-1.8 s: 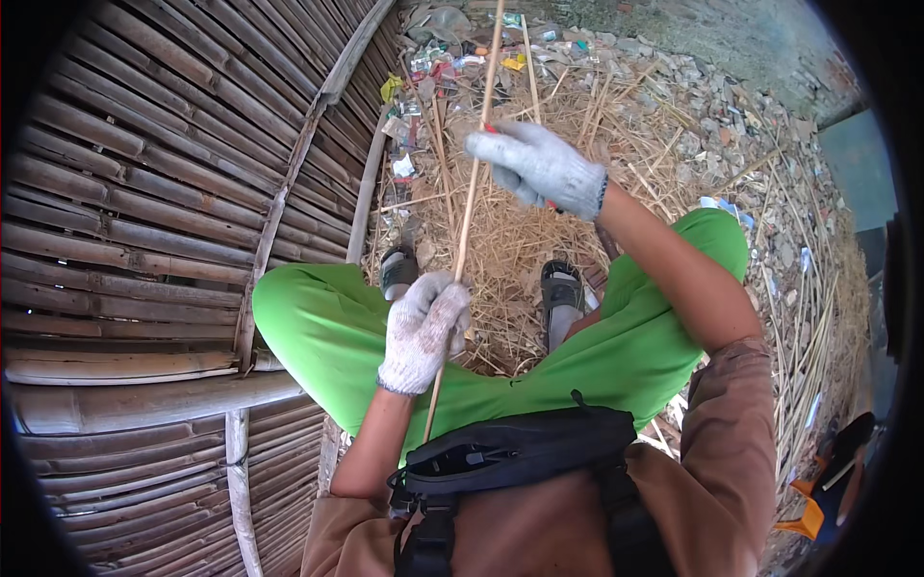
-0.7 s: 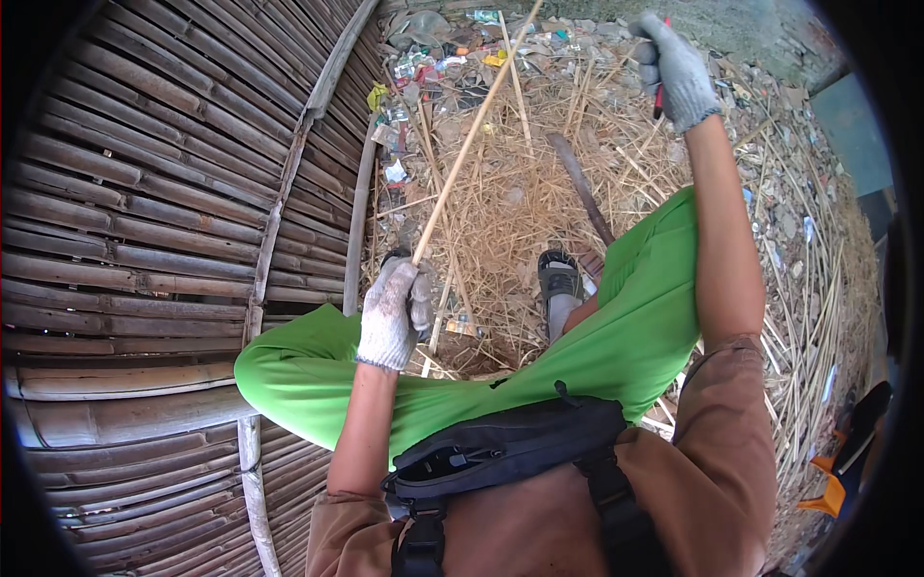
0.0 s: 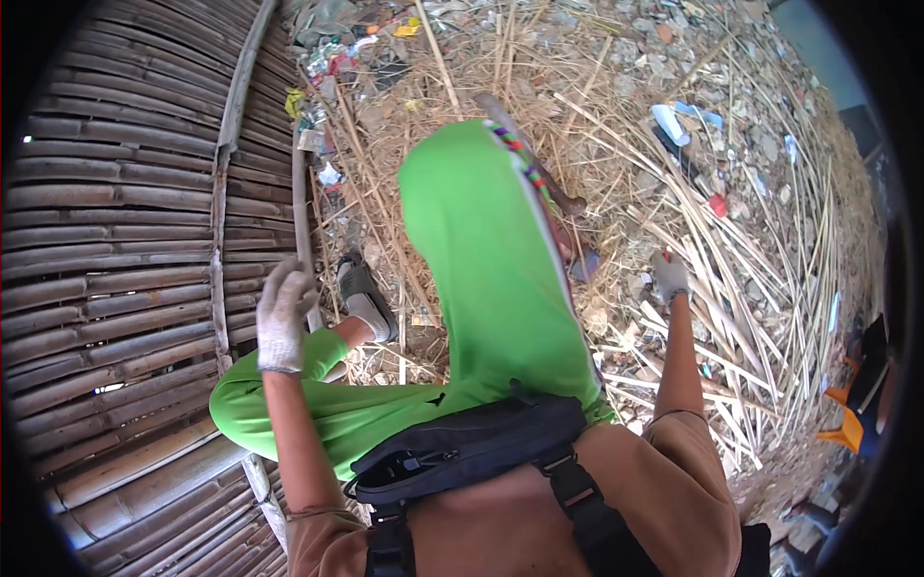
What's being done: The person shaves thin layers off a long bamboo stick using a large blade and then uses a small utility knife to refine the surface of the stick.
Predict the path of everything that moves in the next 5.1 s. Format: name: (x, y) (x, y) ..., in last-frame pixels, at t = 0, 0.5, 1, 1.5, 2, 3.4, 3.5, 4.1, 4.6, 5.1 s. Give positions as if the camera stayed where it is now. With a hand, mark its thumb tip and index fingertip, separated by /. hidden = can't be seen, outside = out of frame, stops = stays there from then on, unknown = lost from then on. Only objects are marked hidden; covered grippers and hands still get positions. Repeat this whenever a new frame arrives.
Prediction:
long flat bamboo strip: hidden hidden (680, 210) (685, 206) (697, 64) (230, 251) (230, 241) (243, 250) (249, 268) (250, 273)
large machete blade: (523, 147) (523, 147) (523, 147) (523, 147) (523, 147) (510, 145) (510, 147) (421, 122) (308, 247) (268, 258)
small red utility knife: (667, 258) (724, 260) (706, 261) (711, 247) hidden (542, 259) stops
left hand: (295, 276)/(296, 263) (259, 246)/(259, 221) (280, 251)/(280, 226) (291, 250)/(287, 225) (199, 101)/(210, 60) (90, 290)/(94, 263) (100, 272)/(105, 245) (149, 264)/(155, 234) (164, 285)/(161, 249) (167, 301)/(166, 262)
right hand: (654, 253)/(654, 261) (719, 248)/(715, 260) (697, 260)/(704, 264) (703, 247)/(710, 246) outside (537, 191)/(551, 177) (536, 190)/(551, 176) (456, 171)/(469, 167) (376, 268)/(391, 262) (357, 275)/(372, 270)

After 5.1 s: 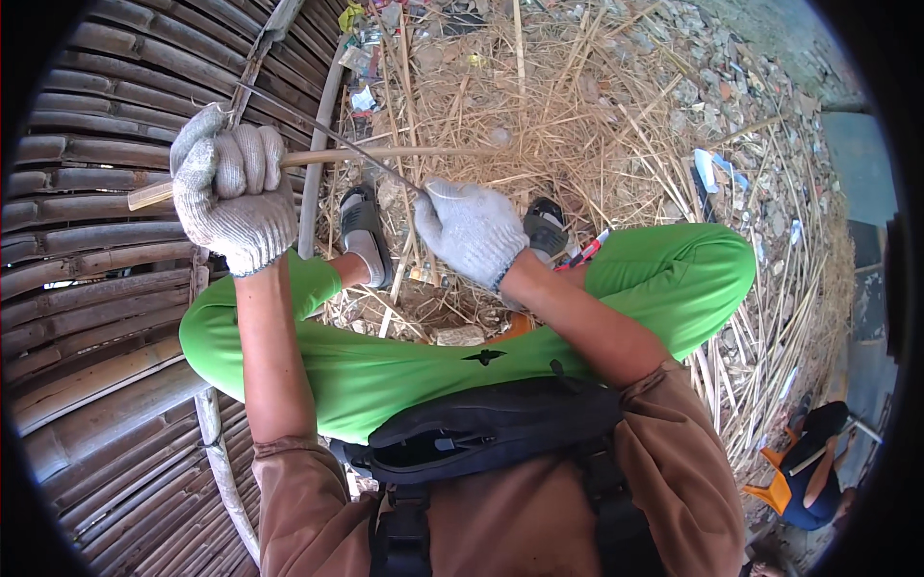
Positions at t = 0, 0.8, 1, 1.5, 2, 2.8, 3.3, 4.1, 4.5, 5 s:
long flat bamboo strip: (332, 156) (347, 154) (343, 157) (337, 154) (352, 136) (342, 152) (342, 156) (348, 162) (361, 157) (359, 157)
large machete blade: (354, 147) (420, 161) (352, 157) (425, 157) (377, 126) (362, 150) (374, 161) (428, 170) (459, 159) (493, 162)
left hand: (196, 159)/(218, 104) (197, 156)/(216, 115) (193, 158)/(215, 108) (190, 153)/(222, 105) (216, 119)/(255, 94) (205, 148)/(244, 122) (202, 154)/(226, 139) (206, 171)/(220, 164) (206, 163)/(230, 149) (203, 170)/(226, 160)
right hand: (422, 205)/(437, 206) (468, 215)/(482, 221) (427, 209)/(441, 213) (464, 208)/(478, 214) (410, 197)/(424, 208) (426, 203)/(440, 209) (431, 210)/(443, 215) (469, 216)/(478, 219) (496, 201)/(503, 209) (514, 198)/(520, 206)

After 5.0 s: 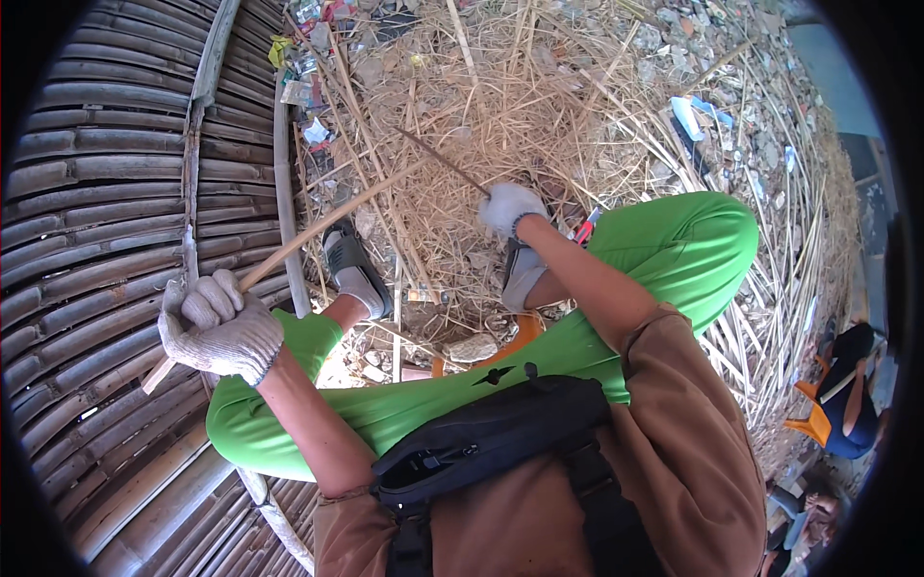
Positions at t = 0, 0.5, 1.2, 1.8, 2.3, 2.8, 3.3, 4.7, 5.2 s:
long flat bamboo strip: (303, 238) (303, 236) (300, 232) (280, 189) (263, 215) (269, 228) (273, 235) (254, 257) (266, 266)
large machete blade: (455, 169) (479, 171) (422, 181) (488, 169) (294, 216) (305, 230) (332, 209) (433, 188) (351, 219)
left hand: (164, 310)/(180, 291) (166, 313)/(175, 284) (155, 312)/(170, 285) (130, 240)/(157, 195) (126, 248)/(172, 279) (141, 269)/(178, 297) (148, 287)/(184, 312) (161, 282)/(157, 248) (174, 278)/(173, 258)
right hand: (485, 202)/(495, 207) (499, 204)/(503, 209) (454, 228)/(467, 233) (500, 211)/(508, 213) (367, 269)/(390, 267) (378, 269)/(396, 271) (394, 254)/(407, 254) (455, 222)/(471, 224) (397, 259)/(414, 261)

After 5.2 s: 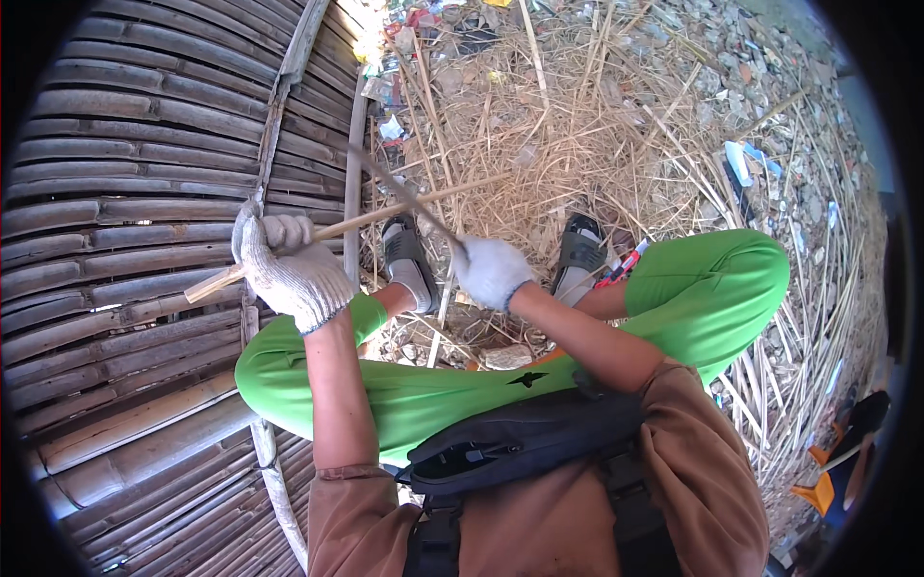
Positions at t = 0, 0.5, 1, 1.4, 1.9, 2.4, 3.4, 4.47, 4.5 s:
long flat bamboo strip: (341, 228) (346, 237) (350, 236) (346, 237) (348, 228) (355, 211) (350, 234) (360, 232) (362, 231)
large machete blade: (419, 209) (450, 210) (466, 205) (426, 213) (457, 205) (511, 200) (420, 216) (494, 203) (490, 203)
left hand: (251, 219)/(253, 202) (247, 247)/(250, 226) (247, 245)/(250, 224) (243, 251)/(251, 227) (244, 235)/(248, 214) (232, 243)/(263, 223) (238, 255)/(269, 256) (251, 260)/(266, 260) (253, 259)/(269, 257)
right hand: (457, 253)/(471, 259) (476, 251)/(488, 260) (493, 248)/(504, 252) (463, 256)/(475, 264) (479, 255)/(489, 263) (516, 236)/(526, 246) (459, 257)/(469, 263) (495, 245)/(502, 252) (497, 243)/(504, 250)

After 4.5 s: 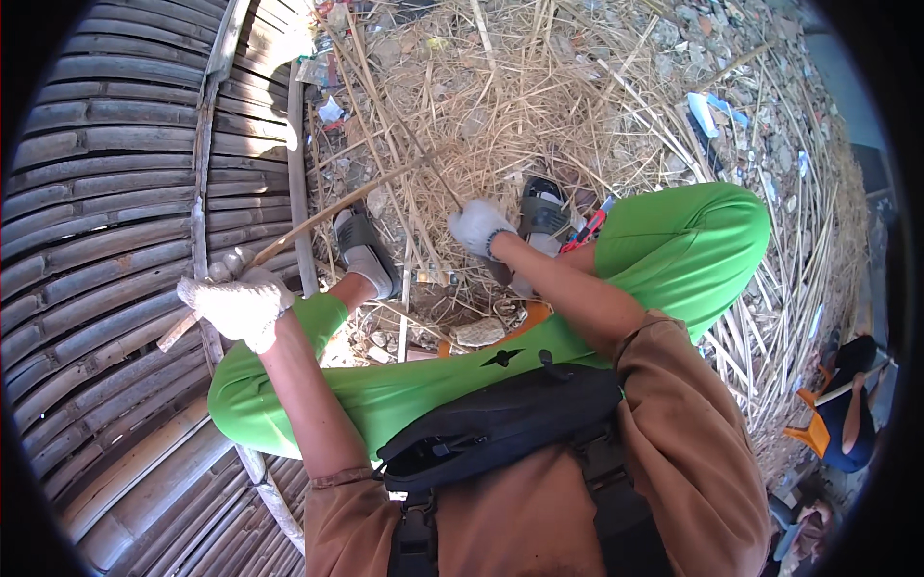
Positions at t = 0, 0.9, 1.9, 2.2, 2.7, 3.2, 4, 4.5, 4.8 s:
long flat bamboo strip: (303, 229) (307, 226) (307, 203) (300, 208) (287, 204) (284, 210) (261, 223) (267, 247) (271, 234)
large machete blade: (439, 176) (473, 180) (488, 156) (483, 152) (491, 157) (496, 152) (291, 211) (274, 245) (335, 191)
left hand: (194, 282)/(212, 276) (183, 288)/(208, 271) (179, 265)/(201, 258) (181, 268)/(198, 263) (176, 249)/(183, 224) (139, 282)/(161, 217) (130, 288)/(171, 265) (152, 311)/(196, 300) (151, 300)/(195, 288)
right hand: (450, 217)/(459, 223) (480, 243)/(484, 236) (489, 209)/(502, 206) (492, 194)/(497, 198) (503, 195)/(504, 205) (504, 191)/(513, 201) (358, 259)/(378, 252) (356, 285)/(371, 278) (397, 247)/(419, 249)

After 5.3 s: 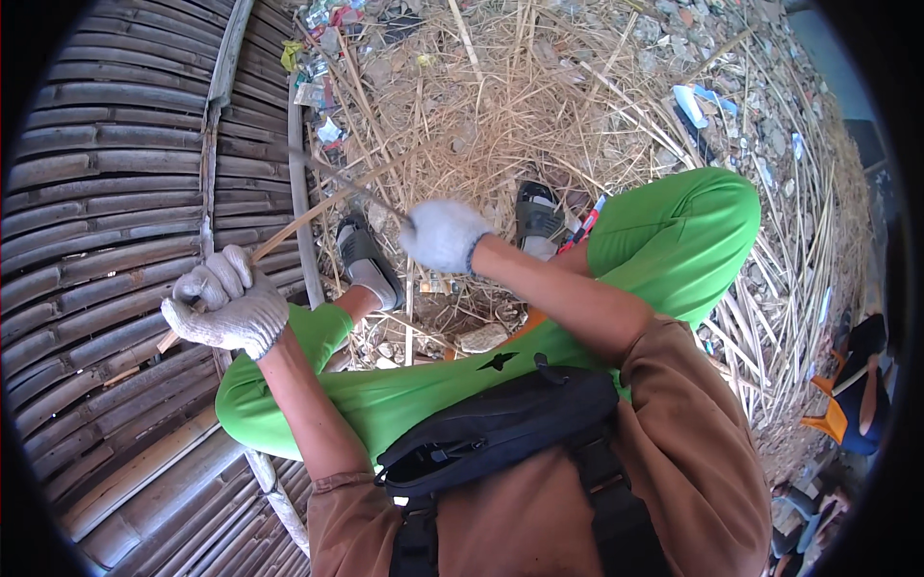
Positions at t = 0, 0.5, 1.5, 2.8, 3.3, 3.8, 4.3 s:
long flat bamboo strip: (289, 231) (298, 220) (286, 215) (299, 195) (277, 220) (284, 218) (284, 226)
large machete blade: (361, 190) (386, 178) (453, 152) (483, 141) (421, 157) (432, 153) (397, 165)
left hand: (161, 303)/(204, 296) (162, 298)/(199, 295) (157, 269)/(192, 275) (165, 260)/(196, 261) (171, 299)/(202, 298) (195, 304)/(206, 304) (212, 308)/(215, 310)
right hand: (406, 230)/(420, 234) (422, 217)/(433, 224) (471, 195)/(477, 191) (482, 190)/(490, 192) (453, 198)/(468, 208) (470, 193)/(482, 196) (442, 203)/(455, 206)

